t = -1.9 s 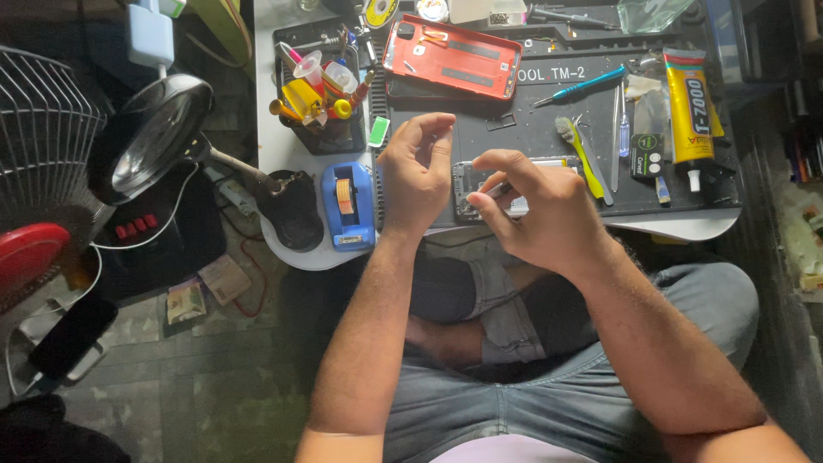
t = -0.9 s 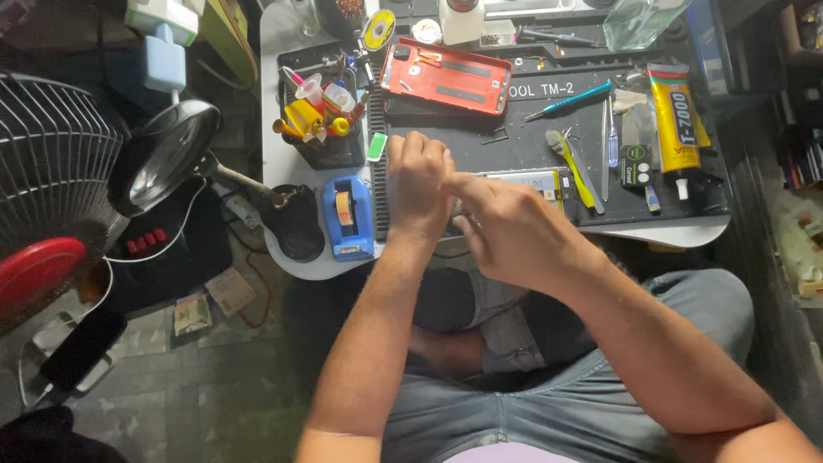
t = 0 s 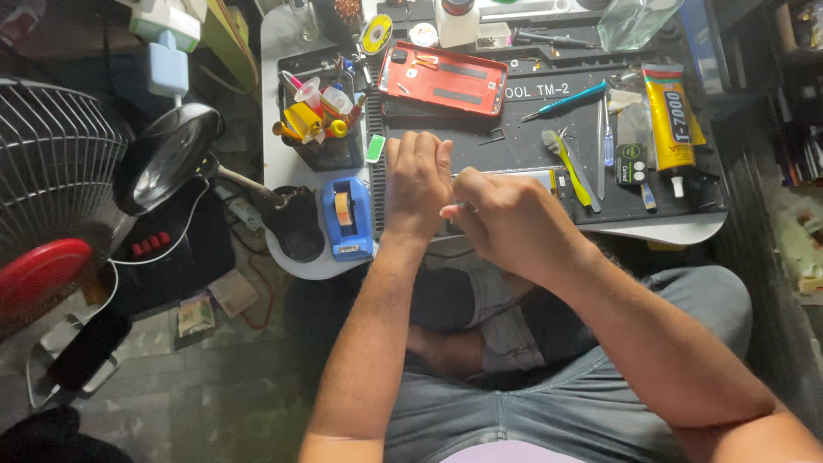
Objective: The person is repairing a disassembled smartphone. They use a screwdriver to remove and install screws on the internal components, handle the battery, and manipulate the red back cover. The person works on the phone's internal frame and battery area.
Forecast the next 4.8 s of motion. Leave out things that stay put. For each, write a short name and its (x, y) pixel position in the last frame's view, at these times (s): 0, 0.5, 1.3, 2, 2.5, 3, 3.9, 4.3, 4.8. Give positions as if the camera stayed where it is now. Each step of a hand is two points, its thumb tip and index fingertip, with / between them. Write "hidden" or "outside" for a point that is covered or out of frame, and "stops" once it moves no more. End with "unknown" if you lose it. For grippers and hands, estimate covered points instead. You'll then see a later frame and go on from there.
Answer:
black precision screwdriver: hidden hidden (534, 153) (536, 154) (529, 162) (524, 166) (524, 169) (531, 155) (536, 152)
left hand: (444, 140)/(438, 159) (453, 147)/(448, 151) (470, 155)/(467, 159) (473, 161)/(472, 163) (439, 151)/(445, 140) (438, 153)/(445, 140) (437, 155)/(442, 145) (472, 176)/(482, 161) (484, 178)/(486, 171)
right hand: (457, 207)/(463, 200) (465, 210)/(459, 204) (524, 153)/(549, 139) (523, 152)/(553, 134) (510, 169)/(508, 137) (506, 173)/(504, 142) (508, 176)/(502, 145) (509, 160)/(519, 129) (513, 152)/(535, 123)

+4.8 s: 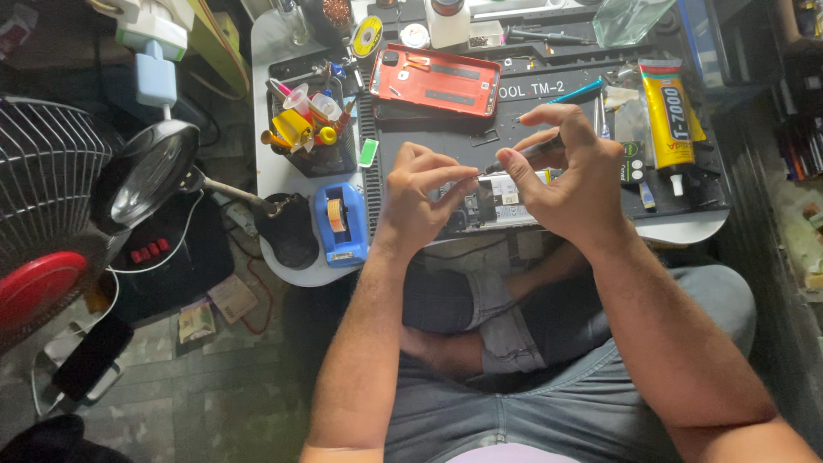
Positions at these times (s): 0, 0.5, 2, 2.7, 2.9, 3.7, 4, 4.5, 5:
black precision screwdriver: (527, 153) (527, 154) (526, 174) (516, 181) (515, 181) (507, 182) (501, 187) (491, 189) (499, 183)
left hand: (476, 180)/(478, 173) (478, 182)/(475, 177) (440, 176)/(452, 145) (432, 168)/(446, 143) (431, 168)/(445, 143) (418, 162)/(429, 148) (434, 161)/(434, 152) (434, 156)/(434, 154) (421, 143)/(426, 166)
right hand: (504, 154)/(525, 124) (504, 156)/(519, 125) (502, 178)/(506, 149) (494, 189)/(491, 160) (492, 189)/(489, 159) (490, 195)/(475, 162) (487, 194)/(477, 172) (480, 197)/(462, 170) (490, 197)/(477, 162)

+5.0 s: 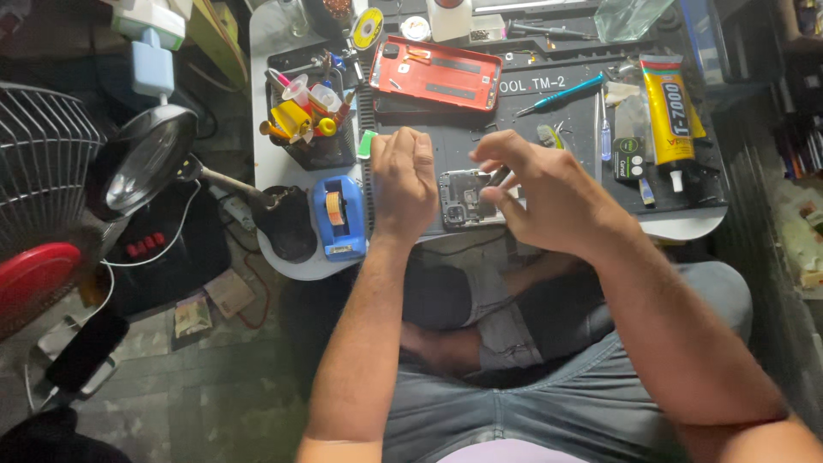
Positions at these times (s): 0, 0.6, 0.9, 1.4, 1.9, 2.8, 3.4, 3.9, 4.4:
black precision screwdriver: (498, 177) (497, 180) (500, 181) (511, 143) (514, 140) (494, 172) (477, 179) hidden hidden
left hand: (420, 138)/(425, 161) (453, 152)/(454, 151) (462, 159)/(456, 157) (468, 162)/(460, 159) (464, 160)/(457, 158) (424, 148)/(428, 135) (436, 153)/(434, 146) (430, 139)/(432, 147) (450, 144)/(448, 154)
right hand: (489, 192)/(476, 156) (487, 191)/(479, 170) (490, 192)/(490, 172) (493, 143)/(513, 122) (497, 141)/(518, 119) (476, 180)/(477, 154) (469, 185)/(457, 165) (469, 191)/(460, 176) (462, 191)/(448, 171)

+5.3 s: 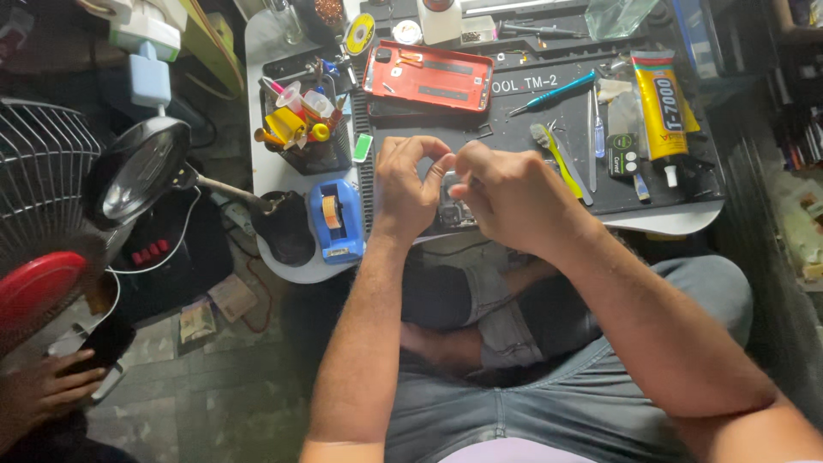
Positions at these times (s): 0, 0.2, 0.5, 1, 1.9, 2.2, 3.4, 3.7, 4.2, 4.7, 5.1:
black precision screwdriver: hidden hidden (477, 167) (509, 141) (508, 141) (512, 139) (508, 185) (507, 186) (506, 187) (481, 174) (461, 179)
left hand: (455, 156)/(447, 157) (450, 152)/(446, 155) (454, 155)/(447, 157) (460, 160)/(453, 161) (461, 167)/(457, 168) (461, 168)/(458, 151) (468, 171)/(449, 175) (451, 159)/(442, 166) (436, 152)/(437, 153) (421, 147)/(431, 140) (422, 147)/(432, 139)
right hand: (462, 186)/(455, 169) (459, 192)/(446, 173) (468, 175)/(465, 154) (492, 138)/(510, 126) (490, 148)/(500, 125) (494, 143)/(512, 118) (489, 193)/(492, 162) (488, 194)/(488, 163) (486, 195)/(488, 164) (457, 182)/(462, 150) (440, 183)/(443, 159)

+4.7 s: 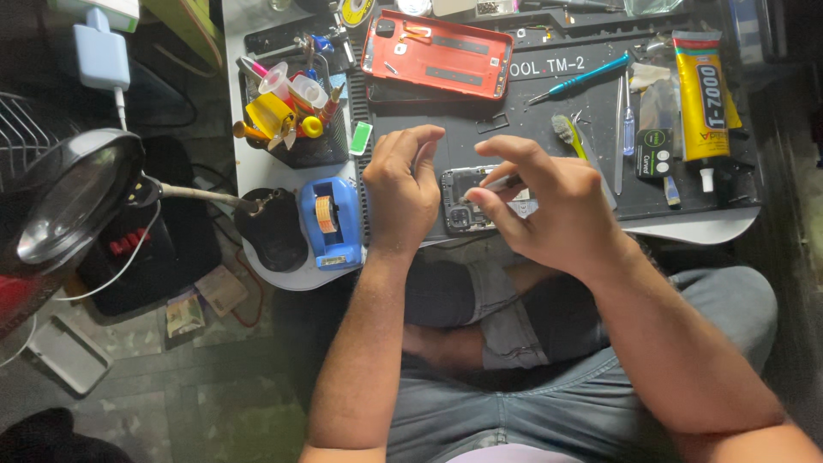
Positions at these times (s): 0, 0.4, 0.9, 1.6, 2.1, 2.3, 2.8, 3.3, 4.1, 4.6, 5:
black precision screwdriver: (502, 184) (478, 188) (467, 186) hidden hidden hidden (593, 118) (601, 122) (599, 129) stops
red phone back cover: (437, 55) (437, 55) (437, 55) (437, 55) (437, 55) (437, 55) (444, 61) (455, 79) (523, 124) (521, 130) (521, 137)
left hand: (429, 143)/(441, 136) (431, 144)/(442, 135) (431, 147)/(440, 138) (443, 150)/(446, 138) (423, 130)/(428, 83) (435, 116)/(441, 81) (445, 99)/(444, 90) (463, 109)/(465, 107) (451, 119)/(433, 84) (469, 133)/(458, 99) (472, 141)/(461, 106)
right hand: (472, 191)/(480, 155) (452, 192)/(457, 165) (437, 189)/(464, 178) (451, 199)/(438, 188) (457, 192)/(451, 182) (467, 190)/(458, 181) (599, 124)/(616, 120) (598, 116)/(604, 115) (587, 130)/(598, 94) (493, 179)/(487, 165) (490, 189)/(481, 175)

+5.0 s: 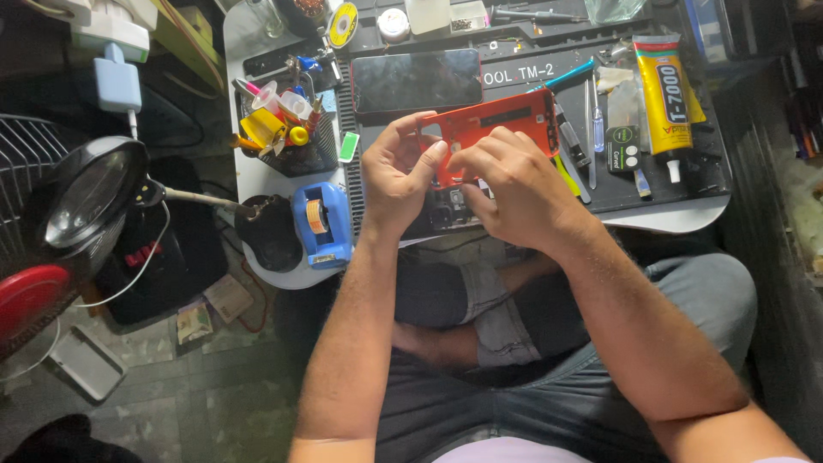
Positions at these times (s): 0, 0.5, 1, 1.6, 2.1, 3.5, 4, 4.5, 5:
red phone back cover: (487, 136) (486, 138) (488, 148) (459, 120) (449, 118) (417, 105) stops
left hand: (447, 142)/(435, 112) (447, 146)/(437, 114) (447, 145)/(440, 115) (417, 133)/(401, 109) (400, 137)/(390, 112) (403, 133)/(371, 117) stops
right hand: (465, 186)/(454, 172) (466, 194)/(461, 186) (474, 189)/(478, 191) (483, 223)/(476, 212) (476, 236)/(462, 224) (465, 221)/(470, 204) (463, 221)/(460, 221) (466, 225)/(452, 219) (451, 218)/(445, 218)

